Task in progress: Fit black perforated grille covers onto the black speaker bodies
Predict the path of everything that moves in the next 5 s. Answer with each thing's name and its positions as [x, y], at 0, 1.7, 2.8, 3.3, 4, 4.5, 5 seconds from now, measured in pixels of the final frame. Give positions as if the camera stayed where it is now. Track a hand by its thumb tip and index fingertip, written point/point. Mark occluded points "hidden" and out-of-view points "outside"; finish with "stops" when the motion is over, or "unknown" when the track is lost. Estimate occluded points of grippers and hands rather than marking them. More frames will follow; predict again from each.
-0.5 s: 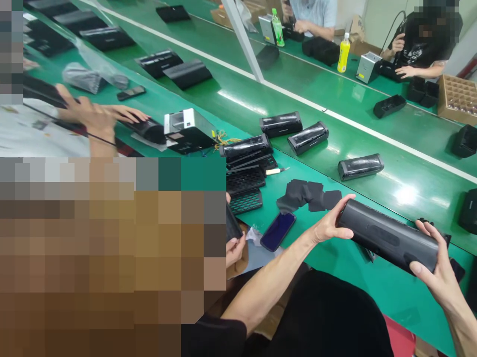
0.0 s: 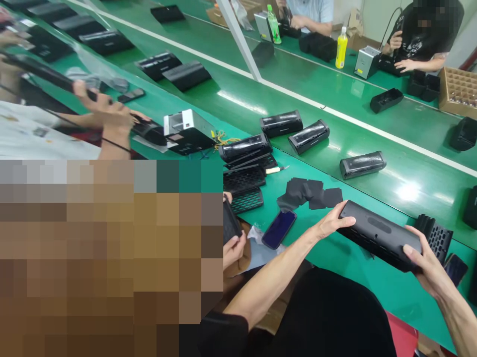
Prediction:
black speaker body: [380, 236] [438, 178] stops
black perforated grille cover: [367, 239] [367, 239] [367, 239] [367, 239] [374, 237] [368, 236] [377, 237]
black mesh fabric sheet: hidden hidden [377, 183] [379, 231] [371, 238] [365, 238] [373, 240]
left hand: [356, 220]/[355, 201] [321, 212]/[322, 213] [313, 204]/[315, 201] [366, 215]/[368, 223] [370, 228]/[371, 226] [363, 219]/[363, 218] [359, 222]/[357, 214]
right hand: [406, 243]/[404, 228] [399, 195]/[397, 202] [388, 182]/[388, 191] [388, 235]/[380, 229] [377, 244]/[375, 254] [382, 241]/[383, 248] [395, 240]/[392, 240]

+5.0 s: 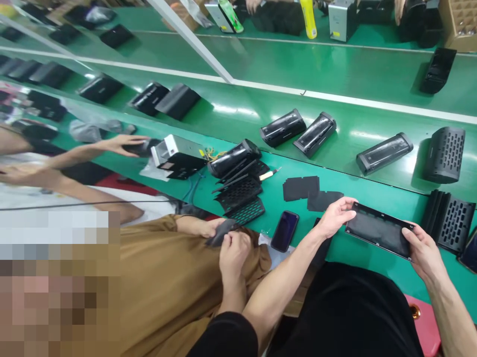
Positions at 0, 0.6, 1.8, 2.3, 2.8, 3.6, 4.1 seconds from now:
left hand: [359, 214]/[358, 204] [355, 213]/[355, 206] [353, 223]/[356, 204] stops
right hand: [402, 227]/[400, 225] [401, 232]/[400, 228] [401, 230]/[401, 228] [401, 229]/[399, 225] [403, 231]/[413, 218] [409, 226]/[419, 216] [400, 230]/[403, 235]

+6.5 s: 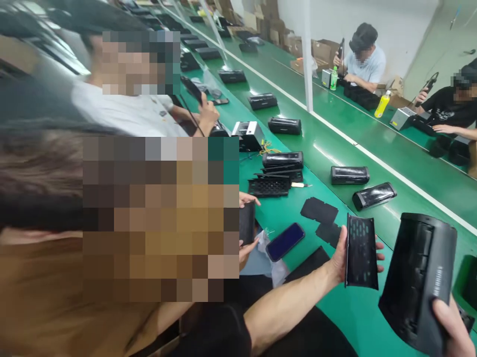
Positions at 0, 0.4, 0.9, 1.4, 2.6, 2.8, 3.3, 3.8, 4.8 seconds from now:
black speaker body: hidden [388, 266] [386, 272] [395, 259] [430, 265] [412, 282] [431, 300] [385, 292] [426, 249]
black perforated grille cover: [361, 251] [354, 276] [356, 283] hidden hidden hidden [433, 326] [389, 291] [430, 252]
black perforated grille cover: [307, 268] [307, 268] [307, 268] [307, 268] [307, 268] hidden hidden hidden [310, 277]
left hand: [341, 224]/[376, 238] [368, 238]/[404, 252] [374, 245]/[402, 244] [381, 230]/[401, 233] [386, 239]/[408, 240] [386, 292]/[394, 231] [379, 281]/[382, 233] [374, 252]/[369, 250] [311, 255]/[309, 258]

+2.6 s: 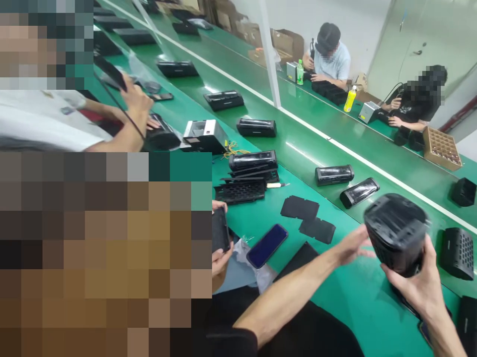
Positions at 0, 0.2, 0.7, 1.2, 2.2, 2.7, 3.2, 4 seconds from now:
black speaker body: [397, 234] [386, 250] [401, 256] [368, 263] [396, 224] [411, 216] stops
black perforated grille cover: hidden hidden [396, 271] [369, 263] [399, 226] [414, 216] stops
black perforated grille cover: [300, 260] hidden hidden hidden [301, 272] [321, 262] [357, 262] [356, 264]
left hand: [364, 221]/[381, 220] [367, 264]/[369, 214] [361, 256]/[360, 217] [356, 235]/[352, 236] [299, 252]/[298, 256] [314, 247]/[311, 255] [350, 245]/[345, 252] [346, 251]/[346, 252]
right hand: [384, 259]/[390, 240] [400, 274]/[397, 236] [408, 289]/[423, 258] [387, 279]/[385, 270] [411, 234]/[399, 226] [397, 231]/[392, 231] [359, 269]/[354, 268] [359, 273]/[353, 272]

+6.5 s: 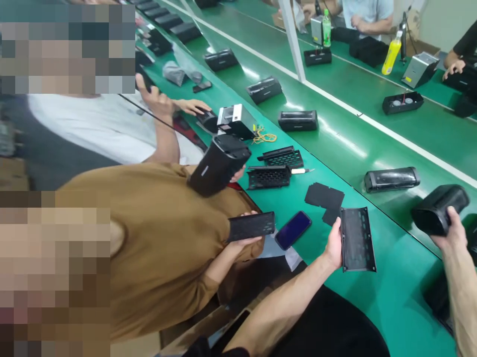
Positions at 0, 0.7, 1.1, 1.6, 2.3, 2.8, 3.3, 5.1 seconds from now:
black speaker body: [440, 209] [461, 313] [400, 290] [390, 269] [412, 274] [417, 278] [449, 298] [401, 305]
black perforated grille cover: [357, 239] [377, 255] [376, 260] [377, 269] hidden hidden [410, 282] [385, 309]
left hand: [339, 216]/[364, 228] [356, 225]/[389, 248] [366, 230]/[407, 246] [373, 229]/[411, 243] [384, 238]/[386, 192] [392, 250]/[401, 203] unknown
right hand: [446, 207]/[442, 204] [473, 335]/outside [395, 288]/[434, 250] [385, 273]/[420, 238] [416, 304]/[456, 281] [427, 307]/[460, 283] [400, 296]/[447, 263] [412, 322]/[432, 291]

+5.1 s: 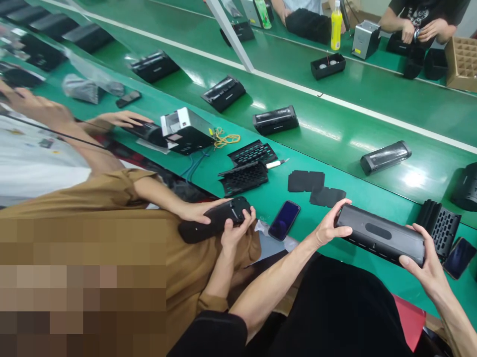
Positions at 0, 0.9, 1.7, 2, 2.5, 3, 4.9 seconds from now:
black speaker body: [380, 236] [379, 250] [368, 244] [362, 277] [372, 253] [369, 250] [392, 254]
black perforated grille cover: [375, 250] [374, 264] [362, 282] [358, 287] [370, 262] [367, 261] [377, 249]
left hand: [348, 228]/[347, 205] [357, 249]/[358, 215] [352, 216]/[354, 221] [334, 276]/[341, 271] [348, 237]/[354, 234] [346, 242]/[350, 233] [370, 225]/[360, 205]
right hand: [397, 252]/[409, 225] [400, 265]/[403, 245] [386, 228]/[387, 231] [375, 290]/[382, 279] [396, 260]/[397, 261] [392, 263]/[400, 256] [407, 260]/[393, 259]

